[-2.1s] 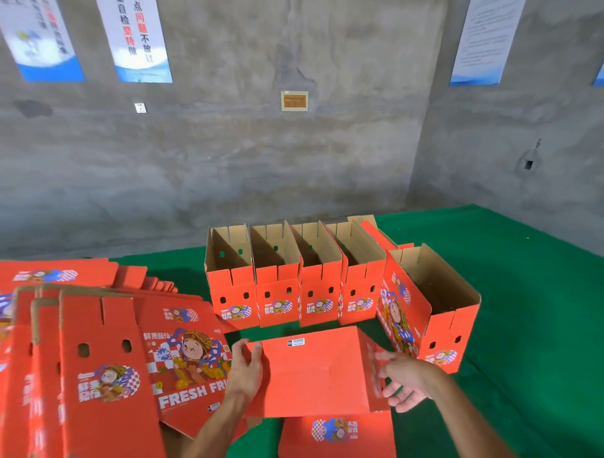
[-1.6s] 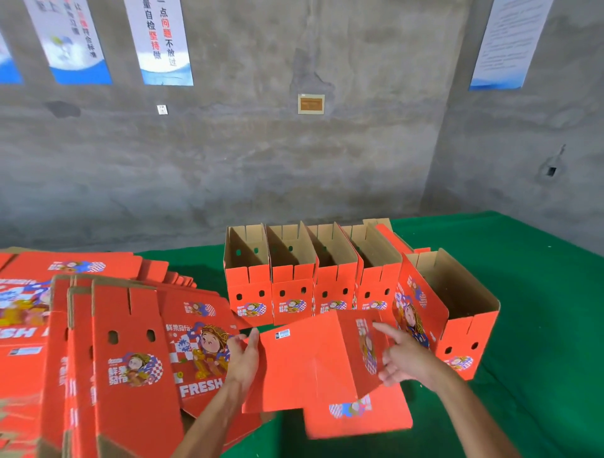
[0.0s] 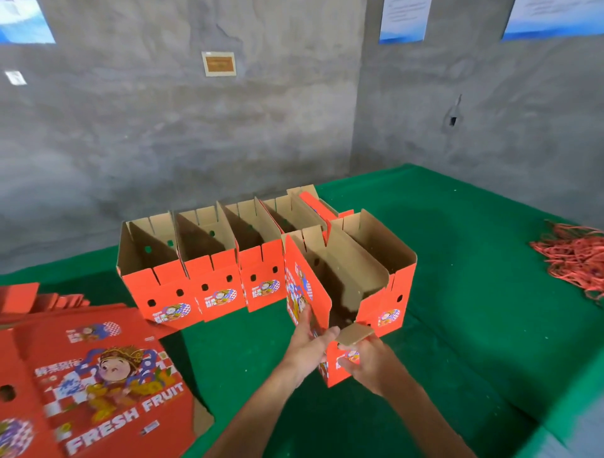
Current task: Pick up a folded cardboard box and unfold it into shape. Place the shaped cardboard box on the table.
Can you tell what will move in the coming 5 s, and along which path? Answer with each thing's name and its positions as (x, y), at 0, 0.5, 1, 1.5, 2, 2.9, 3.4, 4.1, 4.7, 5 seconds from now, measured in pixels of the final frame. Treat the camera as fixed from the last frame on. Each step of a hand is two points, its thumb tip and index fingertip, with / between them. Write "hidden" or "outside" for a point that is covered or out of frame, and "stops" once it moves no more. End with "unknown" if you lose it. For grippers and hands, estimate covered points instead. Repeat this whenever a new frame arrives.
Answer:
red Fresh Fruit cardboard box: (332, 297) (329, 267) (309, 256) stops
red Fresh Fruit cardboard box: (85, 387) (85, 387) (85, 387) (91, 413) (95, 408) (238, 332) (312, 374) (292, 355) stops
left hand: (338, 329)/(315, 301) (328, 304)/(309, 282) (271, 293)/(274, 286) (72, 418)/(61, 401) outside (66, 360)/(58, 311) (252, 370)/(252, 346) (193, 320)/(168, 295) (212, 335)/(208, 312) (212, 367)/(221, 341)
right hand: (339, 359)/(339, 346) (332, 329)/(330, 312) (283, 315)/(285, 311) outside/(126, 395) outside/(124, 422) (192, 266)/(202, 257) (231, 324)/(237, 319) (302, 304)/(315, 266) (304, 304)/(324, 272) (304, 302)/(323, 279)

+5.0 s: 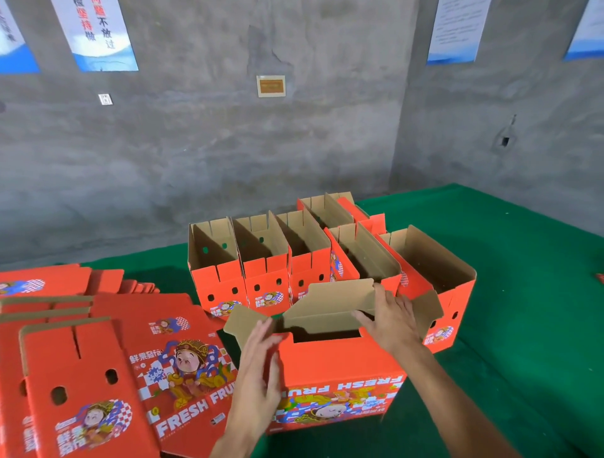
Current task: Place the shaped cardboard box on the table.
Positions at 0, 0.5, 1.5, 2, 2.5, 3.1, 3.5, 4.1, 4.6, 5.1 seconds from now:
red Fresh Fruit cardboard box: (332, 359) (334, 361) (333, 353) (334, 365) (330, 363) (287, 349) (273, 314) (321, 282) (327, 284) (319, 273)
left hand: (272, 355)/(282, 333) (288, 327)/(276, 310) (300, 332)/(297, 297) (279, 321)/(280, 313) (295, 316)/(290, 304) (239, 319)/(235, 299) (199, 305)/(200, 289) (284, 273)/(291, 265) (310, 273)/(311, 279) (315, 279)/(305, 281)
right hand: (354, 308)/(373, 288) (369, 308)/(363, 303) (361, 282)/(345, 281) (350, 308)/(340, 306) (369, 288)/(365, 307) (352, 345)/(343, 328) (328, 302)/(315, 279) (315, 337)/(314, 323) (326, 342)/(325, 330) (320, 324)/(314, 313)

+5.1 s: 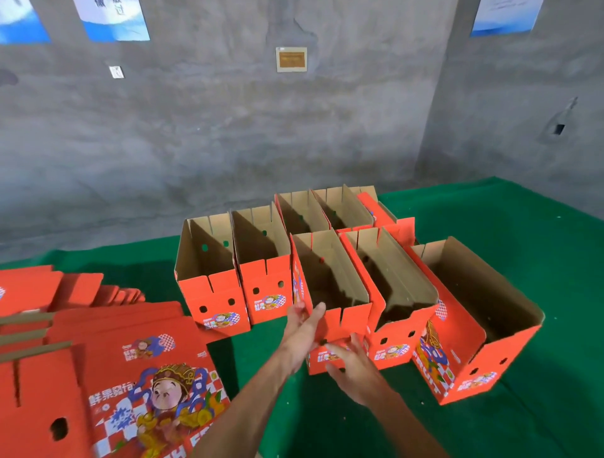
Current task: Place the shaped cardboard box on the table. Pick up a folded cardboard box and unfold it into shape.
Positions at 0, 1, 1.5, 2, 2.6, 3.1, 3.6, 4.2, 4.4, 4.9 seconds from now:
red Fresh Fruit cardboard box: (330, 297) outside stops
red Fresh Fruit cardboard box: (104, 392) (128, 440) (128, 436) (131, 425) (271, 420) outside outside (332, 435) (328, 433) (323, 442)
left hand: (325, 306)/(312, 304) outside/(58, 422) outside outside outside/(59, 387) outside outside/(250, 401) (238, 441)/(243, 382) (249, 433)/(267, 394) (262, 422)/(264, 367)
right hand: (327, 361)/(321, 343) outside outside outside/(148, 448) (228, 348)/(282, 367) (302, 397)/(337, 389) (280, 379)/(314, 376) (354, 368)/(395, 391) (349, 372)/(400, 389) (352, 345)/(391, 372)

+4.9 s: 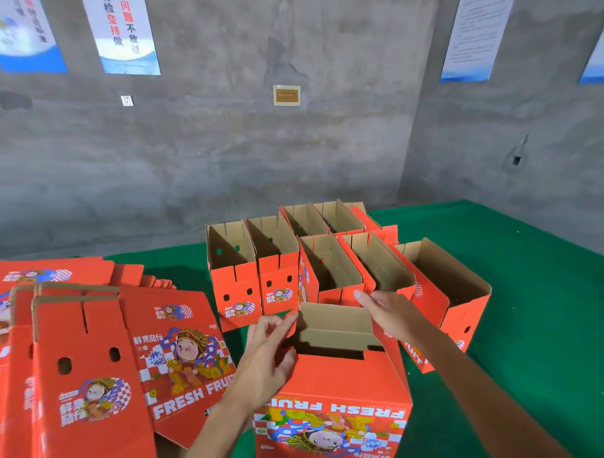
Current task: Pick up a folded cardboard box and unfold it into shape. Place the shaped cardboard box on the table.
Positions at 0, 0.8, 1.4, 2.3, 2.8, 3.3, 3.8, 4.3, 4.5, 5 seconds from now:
red Fresh Fruit cardboard box: (332, 387) (334, 383) (331, 390) (294, 385) (240, 350) (275, 291) (297, 303) (288, 288) stops
left hand: (294, 349)/(296, 310) (295, 342)/(295, 301) (315, 355)/(300, 319) (244, 334)/(242, 317) (143, 341)/(153, 344) (234, 293)/(243, 276) (261, 304)/(290, 309) (278, 287)/(265, 288) (276, 281)/(263, 281) (240, 287)/(240, 285)
right hand: (356, 294)/(383, 314) (350, 328)/(354, 321) (342, 352)/(352, 321) (359, 383)/(352, 367) (303, 330)/(283, 304) (285, 343)/(254, 312) (295, 364)/(285, 347) (287, 345)/(282, 333) (288, 332)/(279, 324) (245, 335)/(249, 319)

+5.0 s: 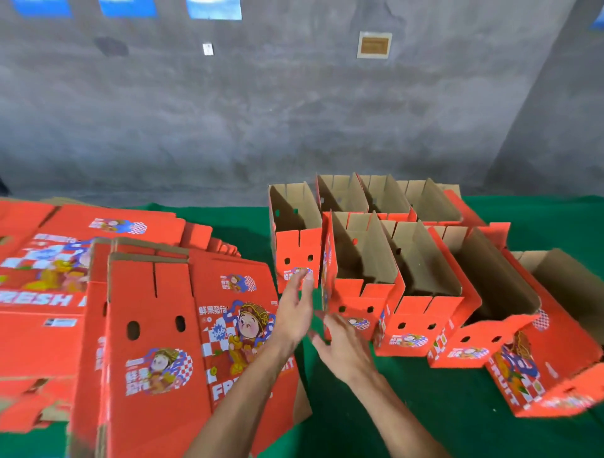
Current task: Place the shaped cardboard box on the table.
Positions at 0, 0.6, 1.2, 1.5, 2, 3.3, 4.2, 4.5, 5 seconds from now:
red Fresh Fruit cardboard box: (198, 349) (208, 351) (226, 338) (248, 316) (378, 332) (429, 447) (419, 421) (421, 425) (439, 433)
left hand: (312, 276)/(310, 271) (180, 352)/(166, 326) (130, 390)/(163, 334) (205, 333)/(189, 293) (265, 267)/(247, 253) (383, 427)/(402, 396) (344, 380)/(354, 395) (352, 362)/(364, 378) (378, 398)/(429, 361)
right hand: (310, 329)/(315, 310) (227, 454)/(224, 371) (263, 419)/(266, 410) (301, 356)/(291, 338) (419, 301)/(415, 294) (488, 362)/(498, 404) (504, 364)/(503, 349) (512, 387)/(543, 418) (524, 398)/(519, 376)

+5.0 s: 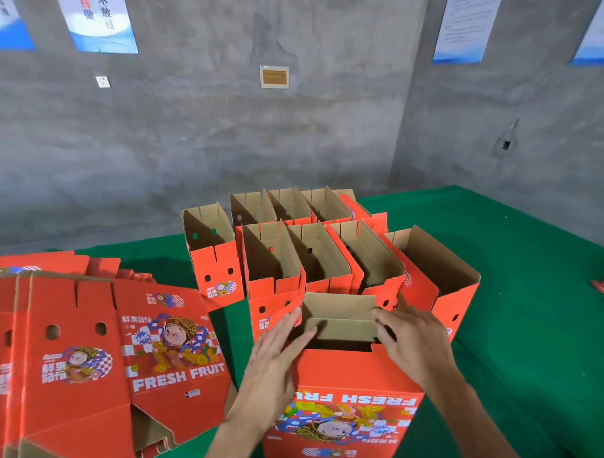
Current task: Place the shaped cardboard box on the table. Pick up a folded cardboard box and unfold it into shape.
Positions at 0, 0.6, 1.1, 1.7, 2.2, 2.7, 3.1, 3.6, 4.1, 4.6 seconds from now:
red Fresh Fruit cardboard box: (340, 382) (344, 375) (342, 371) (340, 379) (334, 379) (292, 377) (186, 327) (163, 238) (178, 276) (212, 281)
left hand: (284, 367)/(312, 321) (269, 370)/(299, 334) (303, 376)/(304, 343) (287, 349)/(292, 344) (273, 343)/(276, 326) (213, 356)/(219, 339) (78, 317)/(76, 302) (61, 287)/(73, 268) (168, 321)/(188, 321) (169, 292)/(192, 294)
right hand: (386, 332)/(380, 317) (371, 303)/(373, 292) (364, 278)/(359, 303) (350, 350)/(365, 340) (384, 314)/(393, 309) (358, 355)/(353, 347) (288, 335)/(288, 306) (218, 308)/(201, 291) (192, 343)/(188, 330) (201, 344)/(203, 328)

